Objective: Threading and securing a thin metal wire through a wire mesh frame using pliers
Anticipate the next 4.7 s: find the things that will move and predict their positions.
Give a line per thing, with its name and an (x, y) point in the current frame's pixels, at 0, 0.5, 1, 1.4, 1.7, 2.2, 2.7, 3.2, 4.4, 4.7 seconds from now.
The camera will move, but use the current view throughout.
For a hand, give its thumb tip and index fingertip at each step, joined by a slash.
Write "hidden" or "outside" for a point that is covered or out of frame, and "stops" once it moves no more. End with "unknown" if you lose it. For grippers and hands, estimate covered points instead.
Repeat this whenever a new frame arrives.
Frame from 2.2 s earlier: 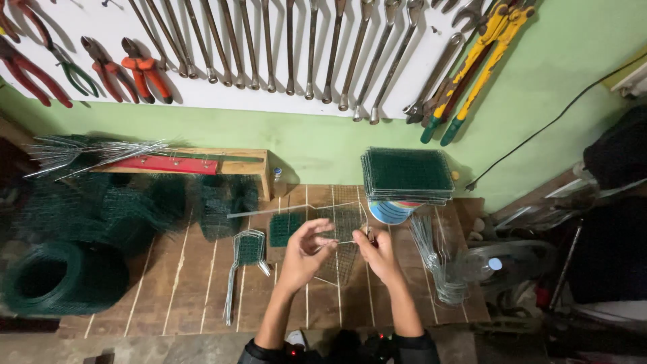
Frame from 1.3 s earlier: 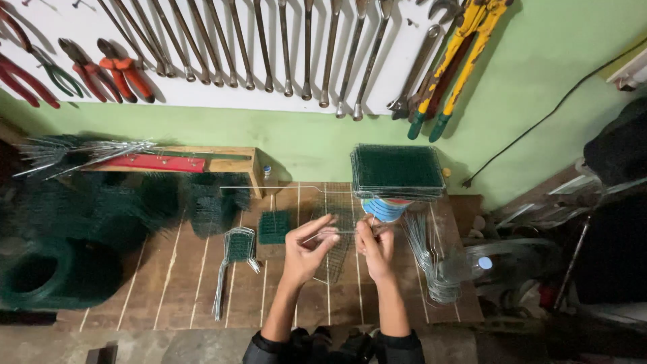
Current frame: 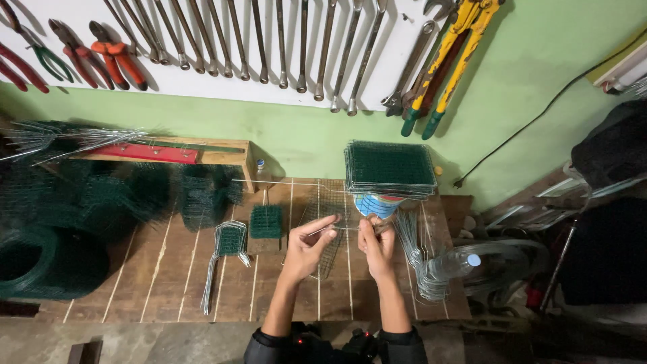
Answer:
small red-handled pliers: (374, 229) (370, 229) (368, 232) (365, 235) (361, 234) (360, 233) (354, 229) stops
left hand: (334, 233)/(335, 216) (329, 229)/(331, 220) (322, 232)/(314, 207) (332, 234)/(279, 209) (340, 237)/(339, 218) (337, 235)/(335, 218) (328, 227)/(325, 215) (330, 232)/(331, 214) (335, 238)/(334, 217) (338, 238)/(336, 219)
right hand: (364, 221)/(366, 235) (358, 224)/(364, 239) (357, 224)/(359, 238) (361, 220)/(361, 235) (354, 223)/(355, 235) (351, 222)/(354, 235) (341, 224)/(343, 237) (344, 223)/(348, 237) (344, 223)/(344, 233) (343, 224)/(343, 234)

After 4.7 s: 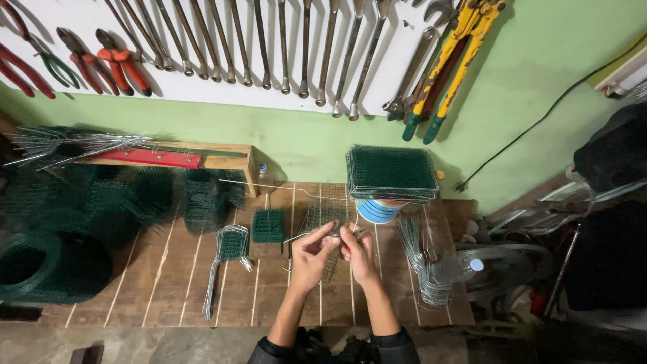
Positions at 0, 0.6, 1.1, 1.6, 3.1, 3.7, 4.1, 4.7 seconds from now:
small red-handled pliers: (353, 237) (353, 239) (353, 241) (369, 240) (357, 244) (353, 247) stops
left hand: (338, 242)/(336, 224) (333, 238)/(333, 222) (330, 237)/(331, 226) (315, 236)/(323, 216) (318, 237)/(318, 219) (316, 230)/(315, 221) (312, 231)/(314, 222) (310, 232)/(310, 220)
right hand: (343, 228)/(343, 238) (342, 232)/(341, 242) (340, 233)/(343, 246) (365, 226)/(355, 225) (355, 227)/(352, 238) (350, 229)/(345, 239) (349, 230)/(339, 231) (346, 231)/(337, 234)

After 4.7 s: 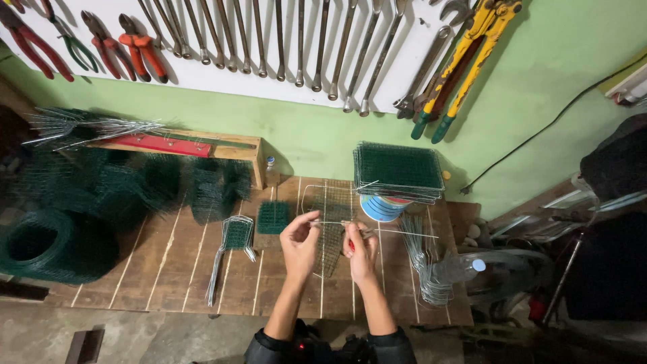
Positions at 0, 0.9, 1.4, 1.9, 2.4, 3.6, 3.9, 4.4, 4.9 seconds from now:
left hand: (317, 224)/(318, 213) (319, 225)/(314, 210) (321, 225)/(318, 218) (323, 226)/(322, 210) (333, 233)/(323, 207) (326, 228)/(323, 215) (326, 227)/(324, 215) (331, 236)/(328, 214) (334, 235)/(329, 217)
right hand: (352, 225)/(344, 228) (348, 227)/(339, 229) (351, 227)/(341, 229) (352, 227)/(343, 228) (352, 228)/(345, 232) (342, 230)/(338, 240) (343, 229)/(338, 239) (343, 229)/(339, 230) (344, 231)/(340, 234)

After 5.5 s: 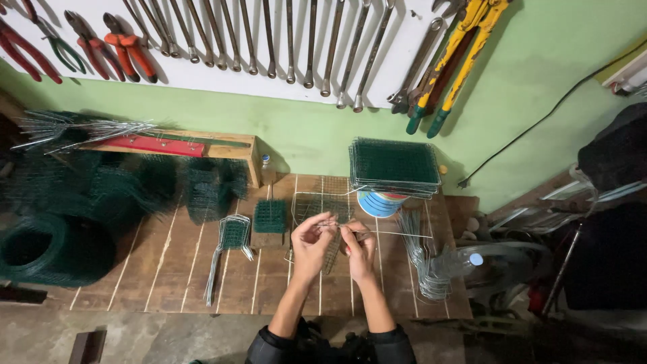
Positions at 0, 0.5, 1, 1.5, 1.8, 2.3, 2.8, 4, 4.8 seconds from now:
small red-handled pliers: (353, 242) (354, 242) (360, 236) (352, 232) (347, 228) (345, 228) (345, 228) (331, 231) (349, 254)
bent wire frame with mesh: (328, 210) (334, 212) (328, 208) (286, 194) (255, 177) (195, 167) (195, 164) (134, 214) (193, 204)
left hand: (332, 229)/(329, 214) (334, 229)/(332, 215) (314, 224)/(311, 208) (289, 217)/(287, 202) (280, 215)/(279, 202) (261, 216)/(261, 210) (261, 212)/(260, 203) (214, 227)/(217, 220) (240, 213)/(242, 211)
right hand: (344, 228)/(342, 232) (346, 228)/(344, 234) (352, 226)/(345, 231) (343, 222)/(337, 225) (339, 219)/(333, 222) (334, 219)/(329, 227) (335, 219)/(329, 228) (319, 225)/(315, 231) (337, 251)/(336, 254)

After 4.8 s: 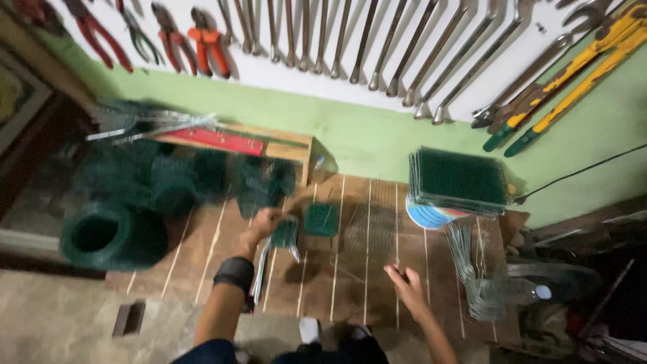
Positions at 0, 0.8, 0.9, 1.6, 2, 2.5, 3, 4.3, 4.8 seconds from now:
small red-handled pliers: (401, 273) (419, 294) (420, 293) (390, 270) (377, 249) (365, 245) (350, 234) (371, 274) (379, 263)
bent wire frame with mesh: (282, 233) (277, 234) (278, 233) (266, 231) stops
bent silver wire frame: hidden hidden hidden hidden hidden hidden (336, 223) (350, 248) (367, 223)
left hand: (284, 217)/(285, 214) (283, 214)/(284, 208) (281, 212)/(283, 205) (254, 244)/(256, 231) (271, 225)/(274, 217) (318, 231)/(319, 218) (324, 236)/(329, 224) (336, 262)/(334, 261) (342, 241)/(349, 230)
right hand: (389, 269)/(387, 271) (408, 287)/(403, 291) (409, 287)/(403, 291) (379, 268)/(387, 278) (368, 248)/(376, 253) (361, 248)/(363, 236) (346, 233)/(349, 230) (358, 275)/(364, 279) (373, 259)/(367, 253)

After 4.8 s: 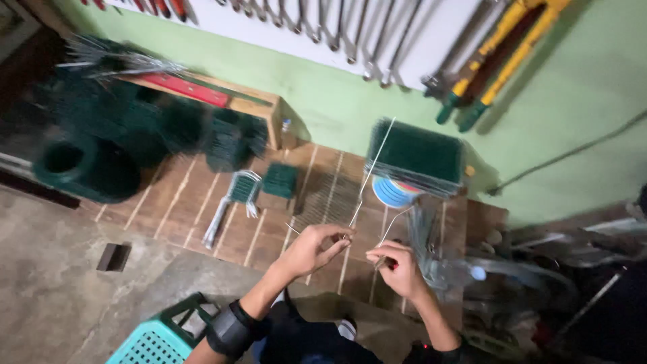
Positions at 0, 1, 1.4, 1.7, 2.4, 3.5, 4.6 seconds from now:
small red-handled pliers: (384, 262) (388, 242) (385, 240) (385, 242) (379, 244) (376, 237) (390, 249)
bent silver wire frame: (370, 222) (372, 208) (370, 206) (369, 207) (362, 208) (365, 202) (378, 211)
small green mesh square: (280, 179) (280, 179) (310, 217) (308, 220) (305, 221) (341, 241) (405, 255)
left hand: (346, 244)/(352, 231) (306, 217)/(299, 208) (305, 222)/(294, 202) (303, 225)/(292, 206) (304, 219)/(294, 206) (351, 230)/(331, 221) (370, 227)/(366, 226)
right hand: (377, 258)/(371, 252) (371, 234)/(371, 231) (369, 233)/(369, 231) (368, 233)/(369, 233) (362, 235)/(362, 233) (362, 224)/(361, 223) (378, 237)/(382, 234)

